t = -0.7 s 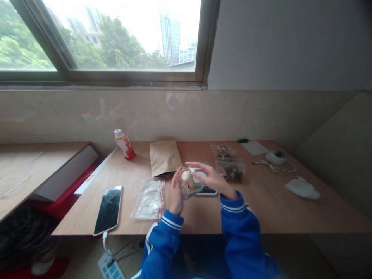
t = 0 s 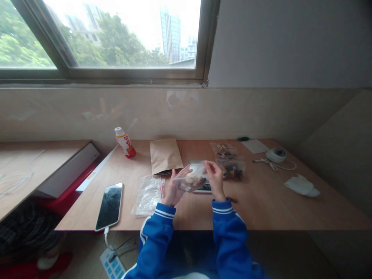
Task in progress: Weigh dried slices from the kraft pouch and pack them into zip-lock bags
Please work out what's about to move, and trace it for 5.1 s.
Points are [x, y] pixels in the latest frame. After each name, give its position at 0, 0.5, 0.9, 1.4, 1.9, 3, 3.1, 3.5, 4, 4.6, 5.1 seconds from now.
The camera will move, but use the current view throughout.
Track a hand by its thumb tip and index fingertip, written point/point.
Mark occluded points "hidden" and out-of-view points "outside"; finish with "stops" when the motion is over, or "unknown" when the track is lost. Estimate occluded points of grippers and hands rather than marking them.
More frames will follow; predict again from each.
left hand: [174, 169]/[191, 168] [173, 171]/[178, 172] [182, 171]/[183, 171] [179, 171]/[181, 171] [185, 174]/[187, 174] [188, 177]/[190, 175] [186, 176]/[188, 175] [189, 178]/[189, 174] [186, 179]/[187, 177] [186, 179]/[187, 179] [189, 179]/[190, 179]
right hand: [205, 164]/[203, 166] [206, 169]/[204, 169] [212, 170]/[207, 169] [222, 168]/[218, 170] [198, 173]/[196, 167] [193, 171]/[191, 175] [191, 173]/[190, 175] [195, 174]/[192, 179] [195, 176]/[192, 181] [196, 176]/[194, 181] [198, 177]/[197, 178]

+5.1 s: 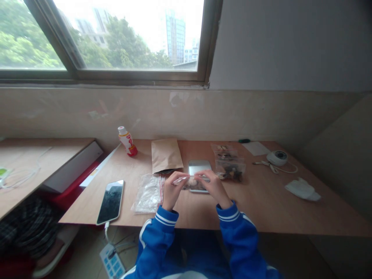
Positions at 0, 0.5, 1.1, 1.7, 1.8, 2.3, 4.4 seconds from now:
clear zip-lock bag of mixed dried herbs: [194, 183] [197, 185] [197, 183] [235, 181] [236, 179] [232, 178] [232, 178]
kraft paper pouch: [166, 156] [166, 156] [166, 156] [166, 156] [166, 156] [166, 154] [172, 162]
left hand: [188, 178]/[189, 177] [186, 176]/[190, 176] [179, 172]/[187, 174] [175, 167]/[184, 171] [171, 168]/[174, 165] [160, 170]/[165, 161] [170, 170]/[173, 162]
right hand: [197, 176]/[195, 177] [201, 175]/[199, 177] [204, 175]/[203, 176] [239, 168]/[237, 170] [241, 166]/[239, 168] [235, 180]/[233, 174] [176, 176]/[171, 169]

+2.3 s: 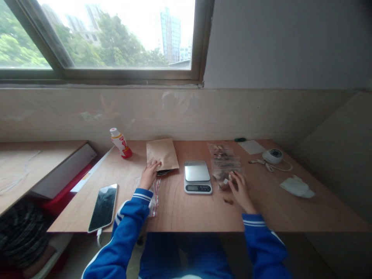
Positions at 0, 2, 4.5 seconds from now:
kraft paper pouch: [162, 156] [167, 164] [166, 165]
bunch of dark dried slices: hidden [171, 177] [197, 171]
left hand: [156, 172]/[161, 163] [165, 173]/[168, 165] [161, 175]/[165, 168]
right hand: [231, 181]/[229, 174] [171, 179]/[166, 172] [164, 183]/[157, 181]

